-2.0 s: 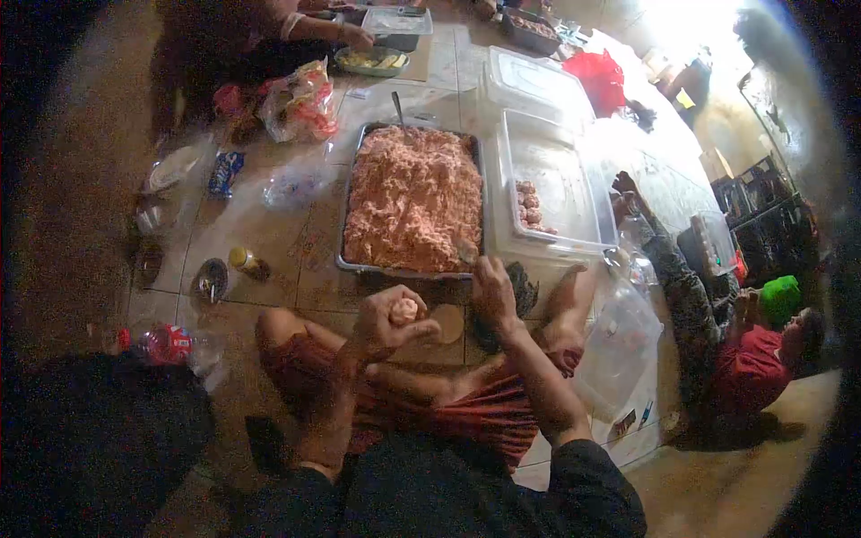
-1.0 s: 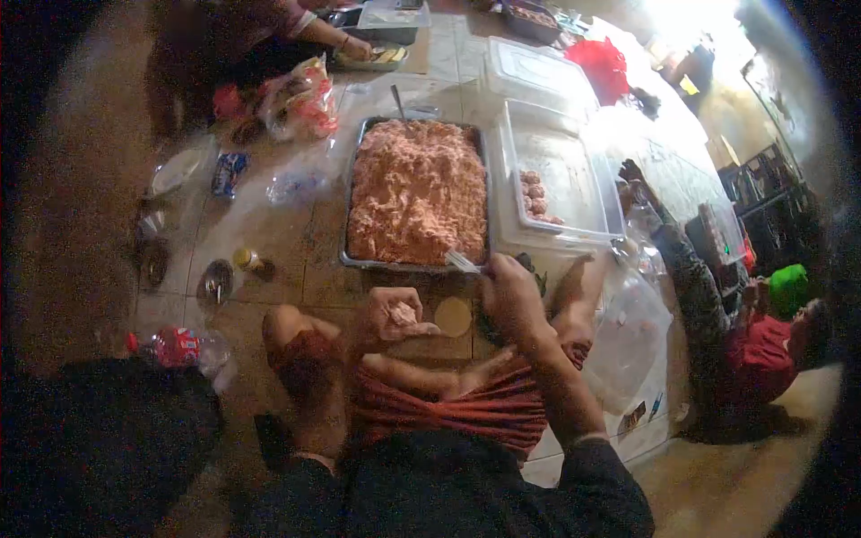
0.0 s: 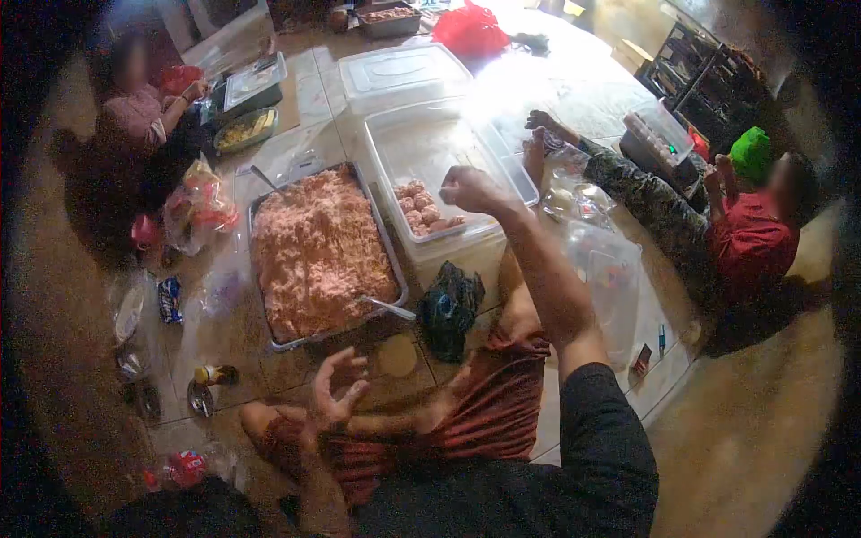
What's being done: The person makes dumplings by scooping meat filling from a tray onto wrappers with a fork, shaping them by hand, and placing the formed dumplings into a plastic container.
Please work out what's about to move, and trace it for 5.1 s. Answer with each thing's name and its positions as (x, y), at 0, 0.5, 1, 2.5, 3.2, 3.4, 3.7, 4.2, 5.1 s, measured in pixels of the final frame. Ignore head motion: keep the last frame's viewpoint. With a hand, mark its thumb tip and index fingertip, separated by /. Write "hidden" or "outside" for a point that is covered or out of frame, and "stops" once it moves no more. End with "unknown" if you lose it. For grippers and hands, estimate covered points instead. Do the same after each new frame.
metal fork: (390, 308) (390, 308) (390, 308) (397, 275) (385, 278) (379, 270) (353, 311) (359, 342) (356, 274)
meat dumpling in round wrapper: (406, 255) (442, 201) (439, 214) stops
meat dumpling in round wrapper: hidden hidden hidden (384, 358) (357, 359) (341, 338) (324, 320) (309, 348) (340, 372)
left hand: (362, 381)/(349, 347) (358, 382)/(351, 359) (408, 370)/(406, 358) (391, 361)/(381, 352) (347, 356)/(359, 346) (294, 335)/(334, 318) (266, 331)/(310, 299) (259, 352)/(300, 316) (296, 362)/(335, 351)
right hand: (443, 186)/(447, 185) (434, 198)/(451, 203) (399, 276)/(410, 272) (402, 277)/(406, 275) (394, 288)/(403, 289) (390, 285)/(392, 280) (381, 339)/(362, 316) (384, 350)/(385, 340) (370, 281)/(368, 274)

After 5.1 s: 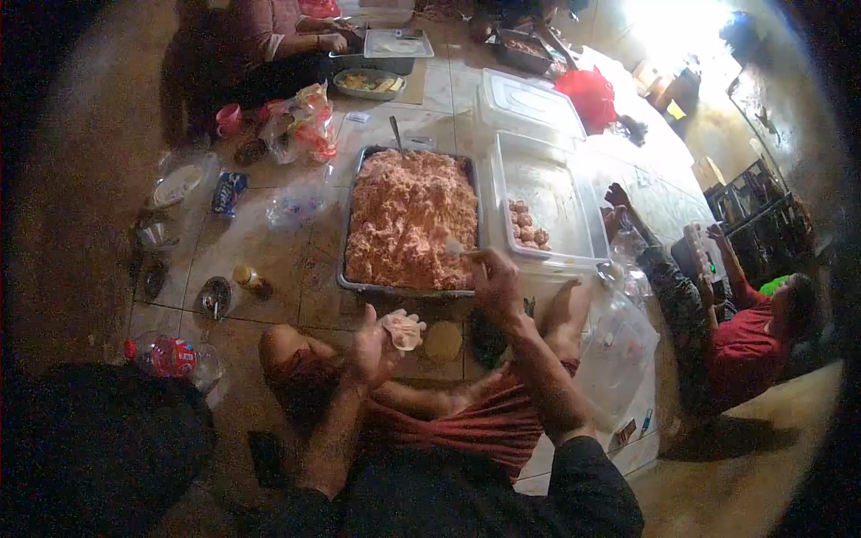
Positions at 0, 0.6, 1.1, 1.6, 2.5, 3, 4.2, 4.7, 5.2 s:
metal fork: (461, 252) (427, 310) (412, 320) (413, 322) (414, 321) (414, 312) (420, 288) (410, 320) (423, 310)
meat dumpling in round wrapper: (401, 330) (388, 310) (384, 310) (373, 324) (382, 308) (382, 311) (373, 306) (373, 319) (410, 338)
left hand: (364, 303)/(405, 310) (341, 282)/(400, 280) (342, 291)/(390, 282) (337, 294)/(387, 290) (332, 286)/(391, 280) (343, 296)/(393, 287) (325, 295)/(375, 277) (328, 294)/(381, 286) (385, 302)/(403, 302)
right hand: (476, 261)/(474, 256) (464, 327)/(447, 308) (443, 339)/(434, 329) (443, 340)/(433, 331) (447, 336)/(432, 317) (445, 341)/(437, 326) (450, 312)/(448, 304) (438, 349)/(433, 332) (420, 332)/(416, 327)

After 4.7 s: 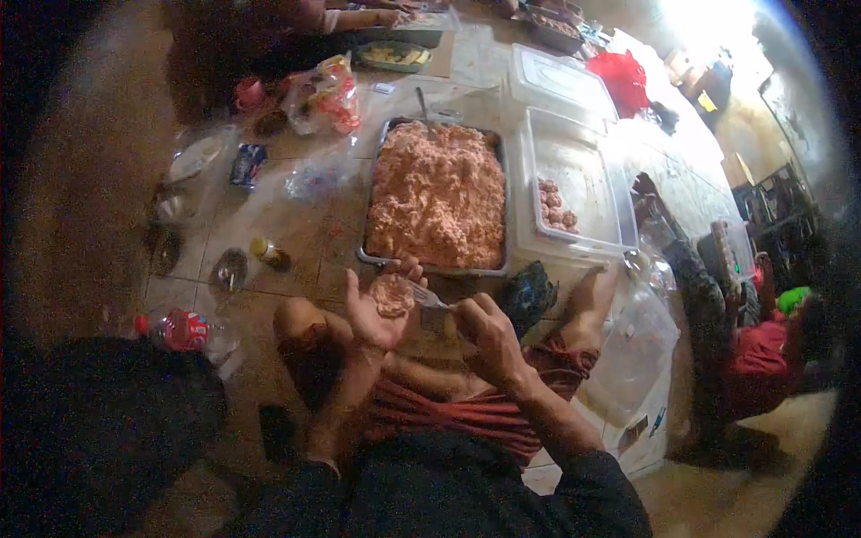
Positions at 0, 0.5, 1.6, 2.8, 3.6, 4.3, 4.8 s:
metal fork: (430, 299) (444, 289) (469, 288) (447, 320) (443, 324) (439, 328) (443, 305)
meat dumpling in round wrapper: (391, 296) (428, 318) (415, 291) (405, 296) (415, 305) (404, 294) (417, 301)
left hand: (346, 269)/(401, 262) (405, 279)/(424, 280) (423, 279)/(423, 281) (441, 312)/(419, 289) (444, 314)/(434, 309) (430, 302)/(416, 284) (440, 306)/(425, 300)
right hand: (458, 331)/(453, 313) (440, 313)/(436, 307) (482, 310)/(476, 302) (450, 338)/(440, 333) (443, 339)/(435, 329) (447, 348)/(436, 341) (477, 323)/(475, 311)

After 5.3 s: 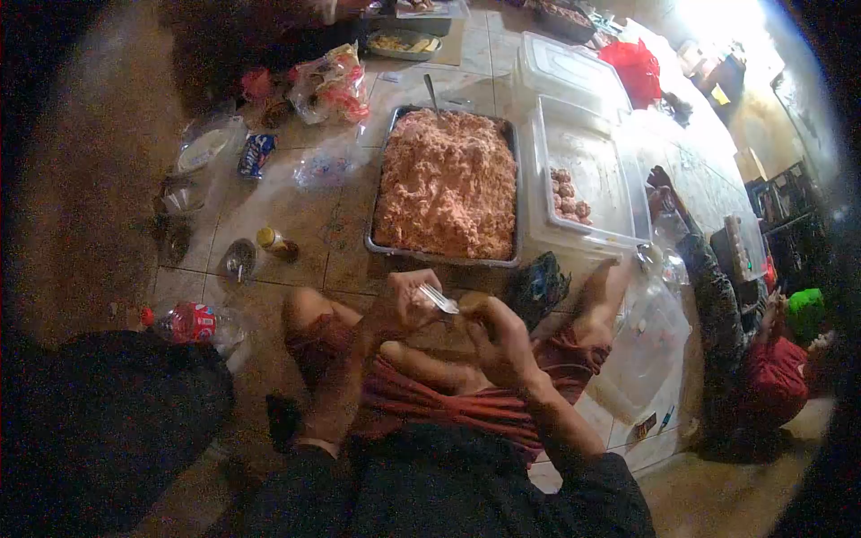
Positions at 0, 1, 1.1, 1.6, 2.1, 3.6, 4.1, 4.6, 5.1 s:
metal fork: (441, 300) (465, 257) (476, 233) (447, 296) (454, 282) (440, 301) (446, 306) (434, 304) (486, 234)
meat dumpling in round wrapper: (421, 296) (430, 291) (432, 308) (424, 295) (415, 288) (425, 293) (419, 302) (419, 298) (444, 297)
left hand: (445, 306)/(432, 297) (453, 309)/(439, 295) (448, 327)/(441, 309) (441, 293)/(430, 289) (444, 304)/(432, 291) (448, 300)/(435, 287) (441, 319)/(430, 298) (449, 314)/(432, 299) (463, 308)/(453, 296)
right hand: (482, 319)/(481, 313) (489, 286)/(491, 278) (494, 255)/(495, 244) (476, 313)/(470, 302) (486, 308)/(485, 297) (468, 321)/(469, 314) (472, 323)/(475, 317) (465, 324)/(467, 318) (489, 251)/(489, 238)

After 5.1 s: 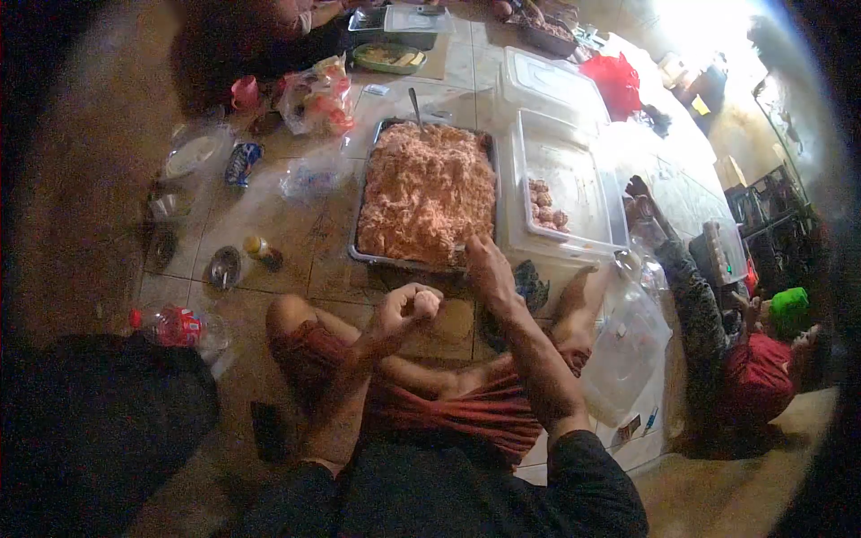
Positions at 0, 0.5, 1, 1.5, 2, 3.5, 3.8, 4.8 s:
metal fork: (465, 242) (486, 266) (486, 266) (486, 266) (486, 266) hidden (488, 234) (490, 234)
meat dumpling in round wrapper: (425, 304) (473, 273) (520, 235) (557, 203) stops
left hand: (444, 312)/(434, 301) (459, 284)/(473, 263) (365, 319)/(368, 314) (258, 325)/(336, 356) (101, 480)/(179, 497) (436, 314)/(434, 302) (449, 338)/(455, 322) (444, 328)/(442, 319)
right hand: (469, 259)/(468, 246) (501, 278)/(505, 251) (565, 190)/(564, 192) (596, 187)/(589, 180) (553, 253)/(549, 256) (507, 237)/(505, 225) (503, 249)/(501, 236) (494, 236)/(492, 228)

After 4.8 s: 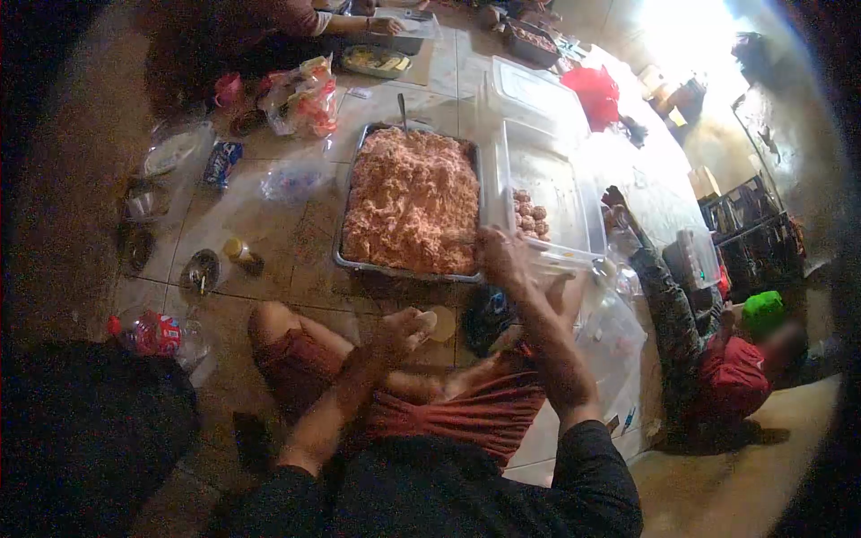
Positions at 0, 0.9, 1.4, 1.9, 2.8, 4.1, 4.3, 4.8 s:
metal fork: (474, 242) (472, 248) (457, 260) (422, 290) (461, 263) (430, 272) (439, 247) (409, 253)
round dumpling wrapper: (425, 324) (415, 321) (443, 244) (396, 280) (371, 308) (371, 303) (383, 318) (376, 316)
left hand: (427, 334)/(426, 326) (420, 319)/(425, 315) (382, 225)/(448, 223) (340, 257)/(404, 247) (335, 283)/(379, 285) (336, 278)/(375, 277) (349, 289)/(386, 299) (346, 288)/(384, 297)
right hand: (478, 244)/(476, 236) (486, 257)/(482, 249) (472, 278)/(471, 263) (450, 308)/(440, 292) (472, 283)/(463, 259) (456, 288)/(452, 277) (453, 266)/(454, 250) (433, 268)/(429, 253)

